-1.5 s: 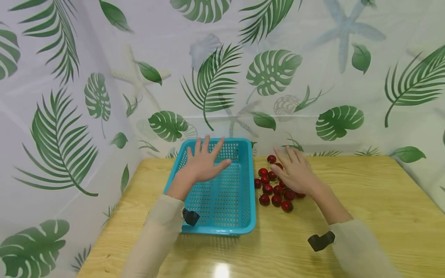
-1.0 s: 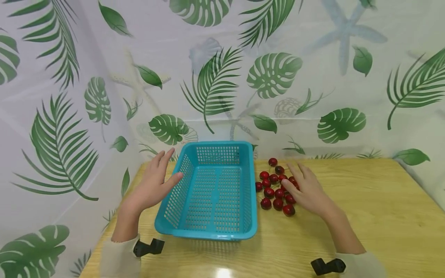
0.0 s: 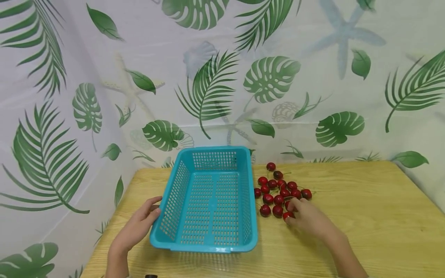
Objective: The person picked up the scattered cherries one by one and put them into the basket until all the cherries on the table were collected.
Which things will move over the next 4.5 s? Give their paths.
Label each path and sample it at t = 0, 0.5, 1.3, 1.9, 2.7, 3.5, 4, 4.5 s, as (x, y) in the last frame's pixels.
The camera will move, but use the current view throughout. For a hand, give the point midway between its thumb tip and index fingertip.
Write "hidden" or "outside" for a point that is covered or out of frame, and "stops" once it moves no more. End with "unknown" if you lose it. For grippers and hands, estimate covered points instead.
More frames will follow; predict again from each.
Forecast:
red cherry: (288, 217) (289, 217) (287, 211) (266, 206) (232, 223) hidden hidden hidden
right hand: (288, 210) (287, 210) (286, 206) (267, 201) (236, 217) (240, 226) (241, 227) (233, 224)

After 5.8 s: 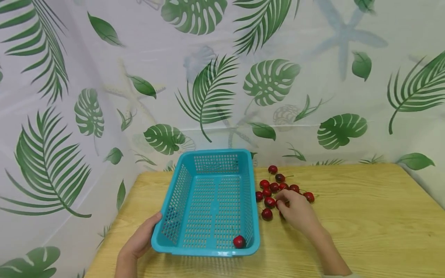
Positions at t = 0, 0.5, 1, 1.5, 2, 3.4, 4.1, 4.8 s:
red cherry: (267, 214) (265, 215) (264, 216) (268, 202) (255, 202) (238, 230) (237, 226) (239, 224)
right hand: (278, 195) (260, 203) (264, 205) (274, 189) (265, 190) (243, 217) (242, 219) (240, 213)

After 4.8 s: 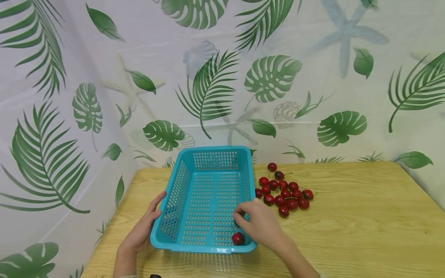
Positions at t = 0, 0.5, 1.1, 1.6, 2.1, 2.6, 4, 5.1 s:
red cherry: (280, 201) (280, 201) (280, 201) (280, 201) (280, 201) (278, 201) (281, 187) (222, 226)
right hand: (240, 211) (256, 191) (298, 187) (299, 193) (299, 195) (297, 195) (297, 182) (235, 214)

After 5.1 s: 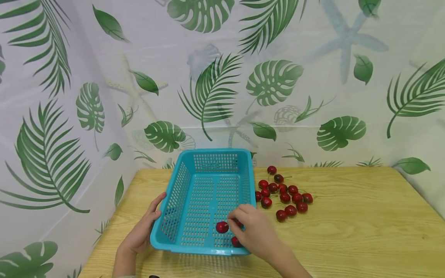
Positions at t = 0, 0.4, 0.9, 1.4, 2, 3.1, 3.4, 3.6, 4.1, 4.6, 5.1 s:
red cherry: (222, 227) (225, 240) (226, 243) stops
right hand: (235, 215) (234, 224) (231, 228) (231, 225) (231, 224) (233, 219) (233, 216) (240, 207) (273, 192) (298, 202) (298, 219)

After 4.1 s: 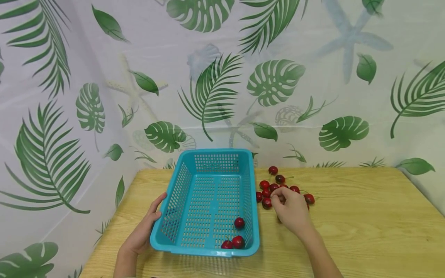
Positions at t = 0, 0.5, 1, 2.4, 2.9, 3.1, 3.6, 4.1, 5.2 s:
red cherry: (282, 217) (282, 217) (282, 217) (282, 217) (282, 209) (279, 205) (274, 196) (255, 196) (230, 222)
right hand: (274, 193) (300, 203) (299, 220) (295, 214) (290, 206) (288, 199) (283, 191) (270, 195) (245, 216)

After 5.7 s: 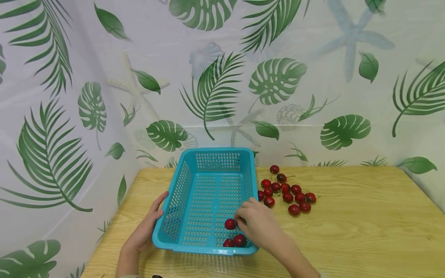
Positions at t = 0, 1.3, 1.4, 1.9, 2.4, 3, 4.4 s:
right hand: (242, 214) (244, 219) (242, 218) (232, 207) (246, 192) (284, 188) (307, 192)

